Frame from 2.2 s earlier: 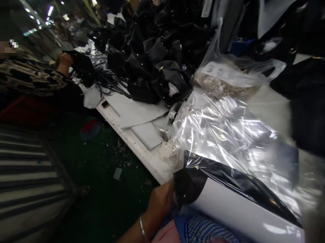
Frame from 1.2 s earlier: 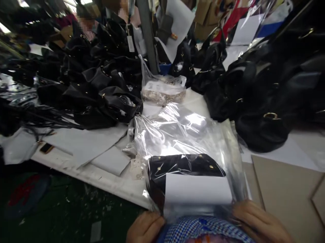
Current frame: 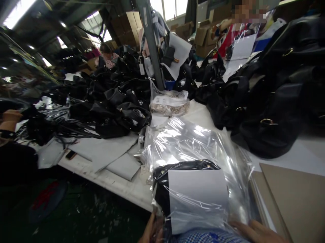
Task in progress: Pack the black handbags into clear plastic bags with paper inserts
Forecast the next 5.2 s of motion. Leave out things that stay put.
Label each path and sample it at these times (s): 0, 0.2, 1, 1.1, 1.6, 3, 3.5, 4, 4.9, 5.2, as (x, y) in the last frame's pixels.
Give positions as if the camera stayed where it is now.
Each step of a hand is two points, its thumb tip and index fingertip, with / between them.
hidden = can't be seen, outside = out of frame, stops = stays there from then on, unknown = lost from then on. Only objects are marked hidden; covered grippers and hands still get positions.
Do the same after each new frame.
black handbag: (192, 191) (192, 191) (194, 194) (194, 198) (194, 194) (190, 185) (195, 184) (193, 157) (209, 173) (208, 178)
white paper sheet: (199, 196) (198, 195) (200, 186) (201, 190) (199, 188) (195, 175) (203, 166) (196, 144) (212, 175) (208, 180)
clear plastic bag: (195, 185) (195, 187) (197, 191) (198, 194) (198, 193) (197, 183) (198, 177) (193, 154) (203, 169) (201, 173)

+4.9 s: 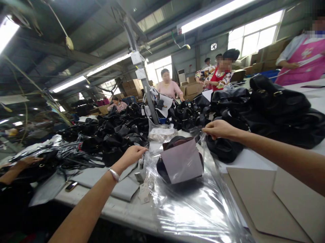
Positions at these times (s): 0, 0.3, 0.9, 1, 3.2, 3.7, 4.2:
black handbag: (180, 161) (178, 161) (176, 182) (174, 185) (183, 171) (200, 169) (189, 177)
white paper sheet: (182, 162) (179, 163) (178, 184) (177, 187) (183, 173) (190, 164) (182, 170)
clear plastic bag: (178, 161) (176, 161) (175, 174) (174, 177) (182, 164) (199, 160) (191, 169)
left hand: (148, 148)/(148, 152) (145, 144)/(147, 145) (153, 139)/(151, 145) (157, 138)/(154, 144) unknown
right hand: (200, 130)/(207, 134) (201, 126)/(208, 131) (210, 142)/(220, 143) (204, 142)/(207, 138) (192, 163)/(176, 158) (186, 149)/(181, 141) (193, 160)/(186, 159)

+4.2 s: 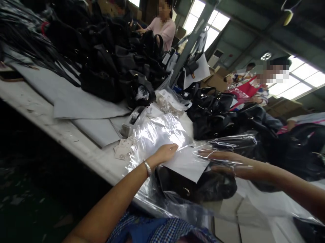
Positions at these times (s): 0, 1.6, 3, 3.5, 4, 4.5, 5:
black handbag: (198, 177) (196, 164) (244, 211) (197, 175) (237, 202) (217, 186) (216, 184)
white paper sheet: (189, 163) (194, 162) (247, 210) (200, 174) (238, 203) (226, 195) (220, 190)
clear plastic bag: (206, 172) (198, 159) (246, 206) (201, 169) (239, 195) (218, 173) (219, 177)
left hand: (179, 145)/(180, 150) (178, 153)/(176, 149) unknown

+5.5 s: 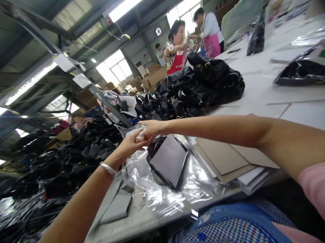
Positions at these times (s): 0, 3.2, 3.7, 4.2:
black handbag: (167, 161) (258, 85) (250, 94) (251, 90)
white paper sheet: (170, 160) (270, 82) (258, 92) (262, 90)
clear plastic bag: (165, 157) (259, 80) (249, 91) (250, 88)
left hand: (153, 140)/(148, 131) (264, 41)/(270, 37) (262, 54)/(266, 52) (203, 78)/(205, 76)

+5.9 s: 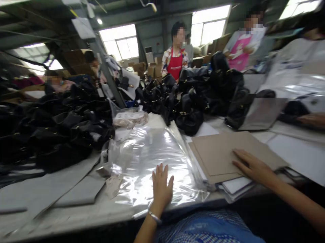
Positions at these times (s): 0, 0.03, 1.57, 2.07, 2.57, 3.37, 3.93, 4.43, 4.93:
black handbag: (189, 117) (189, 117) (188, 112) (179, 99) (188, 124) (209, 141) (212, 143) stops
white paper sheet: (300, 157) (300, 157) (300, 157) (300, 157) (300, 157) (314, 151) (306, 156) (305, 154) outside
left hand: (170, 177)/(168, 166) (169, 177)/(167, 167) (195, 83)/(191, 85) (198, 57)/(194, 58) (215, 80)/(209, 76) (231, 111)/(222, 111) (221, 115)/(214, 116) (221, 116)/(213, 115) (215, 117)/(207, 117)

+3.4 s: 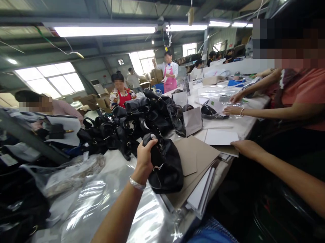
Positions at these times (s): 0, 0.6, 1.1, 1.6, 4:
black handbag: (162, 164) (165, 166) (165, 167) (164, 166) outside
white paper sheet: (221, 137) (221, 141) (220, 140) (226, 126) outside
left hand: (157, 140)/(154, 140) (152, 146)/(150, 146) (152, 146)/(150, 145) (148, 150)/(145, 150) outside
right hand: (233, 144)/(232, 147) (227, 154)/(230, 155) (227, 151)/(230, 151) (233, 124)/(232, 123) outside

